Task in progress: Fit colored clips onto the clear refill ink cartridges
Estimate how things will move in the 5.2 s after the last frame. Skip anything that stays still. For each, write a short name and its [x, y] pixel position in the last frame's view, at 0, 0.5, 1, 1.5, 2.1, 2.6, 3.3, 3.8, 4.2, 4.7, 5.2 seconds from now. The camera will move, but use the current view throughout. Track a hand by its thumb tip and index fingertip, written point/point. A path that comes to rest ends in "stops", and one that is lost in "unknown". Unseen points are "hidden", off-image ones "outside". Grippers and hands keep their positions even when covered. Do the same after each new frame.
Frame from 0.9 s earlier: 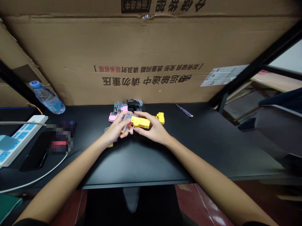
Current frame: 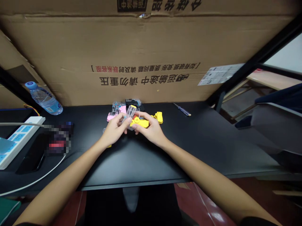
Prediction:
left hand: [133, 118]/[131, 122] [133, 117]/[130, 120] [131, 115]/[129, 118] [132, 117]/[129, 120] [132, 117]/[129, 120] [132, 117]/[130, 120] [132, 117]/[130, 120] [133, 119]/[131, 122] [133, 118]/[131, 121] [133, 118]/[132, 120] [124, 112]/[129, 113]
right hand: [131, 125]/[132, 113] [132, 128]/[131, 112] [133, 126]/[133, 114] [135, 124]/[132, 115] [135, 124]/[132, 115] [136, 125]/[131, 115] [136, 125]/[132, 115] [136, 128]/[132, 118] [136, 128]/[131, 117] [134, 128]/[130, 118] [137, 120]/[135, 114]

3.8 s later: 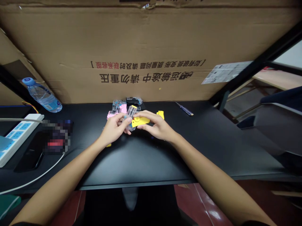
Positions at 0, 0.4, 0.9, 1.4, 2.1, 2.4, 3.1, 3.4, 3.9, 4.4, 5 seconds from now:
clear cartridge with yellow tip: [131, 116] [131, 115] [131, 114] [131, 116] [127, 120] [127, 120] stops
left hand: [134, 118]/[131, 121] [134, 117]/[131, 120] [134, 117]/[133, 119] [125, 110]/[130, 112] [132, 115]/[130, 119] [133, 115]/[131, 118] [134, 115]/[132, 125] [135, 116]/[132, 125] [136, 117]/[132, 127] [135, 117]/[131, 126] [128, 112]/[133, 119]
right hand: [137, 127]/[133, 117] [137, 127]/[132, 116] [135, 127]/[131, 116] [138, 119]/[136, 113] [132, 125]/[134, 110] [137, 121]/[134, 110] [137, 125]/[134, 110] [139, 127]/[135, 110] [138, 129]/[134, 114] [137, 130]/[133, 114] [138, 122]/[133, 116]

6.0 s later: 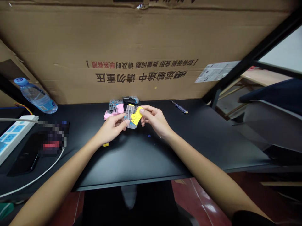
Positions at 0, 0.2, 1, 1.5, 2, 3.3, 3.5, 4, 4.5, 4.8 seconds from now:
clear cartridge with yellow tip: [130, 117] [130, 117] [129, 104] [130, 107] [129, 106] [145, 103] stops
yellow plastic clip: [137, 116] [137, 117] [133, 111] [139, 107] [137, 107] [150, 103] [148, 106] stops
yellow plastic clip: [156, 115] [156, 115] [156, 115] [156, 115] [156, 115] [156, 115] [156, 115] [157, 118] [150, 130] [149, 129]
clear cartridge with yellow tip: [107, 144] [107, 144] [107, 144] [107, 144] [107, 144] [107, 144] [107, 144] [107, 144] [115, 140] [118, 137]
left hand: [131, 120]/[133, 119] [126, 117]/[133, 113] [129, 117]/[127, 121] [128, 116]/[125, 123] [130, 117]/[126, 124] [129, 124]/[129, 128] [124, 121]/[124, 125] [121, 123]/[114, 130] [128, 123]/[119, 131] [126, 121]/[119, 130]
right hand: [138, 110]/[136, 110] [138, 109]/[138, 116] [133, 116]/[130, 115] [140, 107]/[140, 113] [139, 109]/[139, 114] [153, 105]/[151, 107] [152, 104]/[151, 110] [154, 111]/[156, 112] [145, 123]/[145, 124] [150, 115]/[148, 116]

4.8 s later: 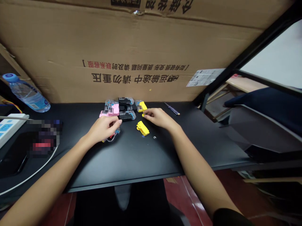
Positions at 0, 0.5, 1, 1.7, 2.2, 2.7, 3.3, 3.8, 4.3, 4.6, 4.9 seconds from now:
yellow plastic clip: [143, 129] [143, 129] [143, 129] [143, 129] [143, 129] [143, 129] [143, 131] [139, 133] [134, 133] [130, 128] [129, 126]
small yellow disc: [143, 116] [138, 120] [132, 125] stops
left hand: [121, 121]/[114, 129] [121, 122]/[114, 130] [121, 123]/[115, 131] [125, 126]/[121, 131] [126, 129]/[123, 132] [126, 129]/[123, 132] [126, 129]/[124, 132] [126, 130]/[124, 132] [127, 129]/[126, 131] [129, 129]/[130, 122] [127, 126]/[128, 118]
right hand: [145, 116]/[142, 116] [143, 121]/[140, 121] [135, 126]/[132, 126] [140, 117]/[139, 116] [141, 119]/[139, 120] [139, 126]/[138, 126] [138, 126]/[136, 126] [137, 127]/[137, 128] [134, 127]/[136, 130] [131, 122]/[133, 125] [129, 122]/[132, 124]

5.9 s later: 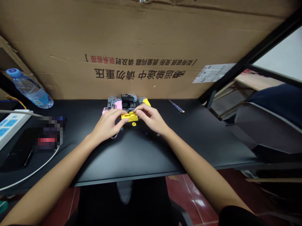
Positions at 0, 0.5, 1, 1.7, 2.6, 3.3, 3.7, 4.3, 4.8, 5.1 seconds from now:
small yellow disc: [134, 124] [134, 124] [134, 113] [133, 117] hidden hidden hidden hidden hidden hidden
right hand: [135, 111]/[135, 114] [134, 124]/[134, 124] [135, 113]/[133, 113] [132, 120]/[132, 119] [131, 119]/[130, 119] [133, 116]/[130, 117] [132, 117]/[131, 117] [135, 112]/[131, 115] [134, 113]/[132, 115] [135, 112]/[134, 115]

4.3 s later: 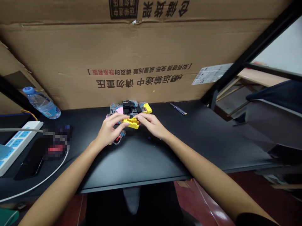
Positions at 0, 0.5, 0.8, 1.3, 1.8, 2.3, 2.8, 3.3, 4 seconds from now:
yellow plastic clip: [131, 123] [132, 124] [133, 125] [132, 124] [132, 125] [130, 125] [132, 119] [134, 122] [138, 118]
small blue screwdriver: [178, 109] [178, 109] [178, 109] [178, 109] [178, 109] [166, 109] [151, 117] [148, 136] hidden
left hand: [128, 123]/[130, 119] [129, 124]/[131, 119] [130, 124]/[132, 120] [129, 123]/[131, 119] [130, 126]/[132, 121] [130, 125]/[130, 121] [127, 123]/[128, 118] [132, 130]/[130, 127] [93, 122]/[87, 125]
right hand: [136, 118]/[132, 121] [135, 119]/[133, 120] [135, 118]/[135, 121] [134, 121]/[133, 120] [136, 119]/[136, 122] [168, 112]/[164, 109] [145, 113]/[143, 112] [131, 124]/[130, 119] [134, 119]/[135, 117]

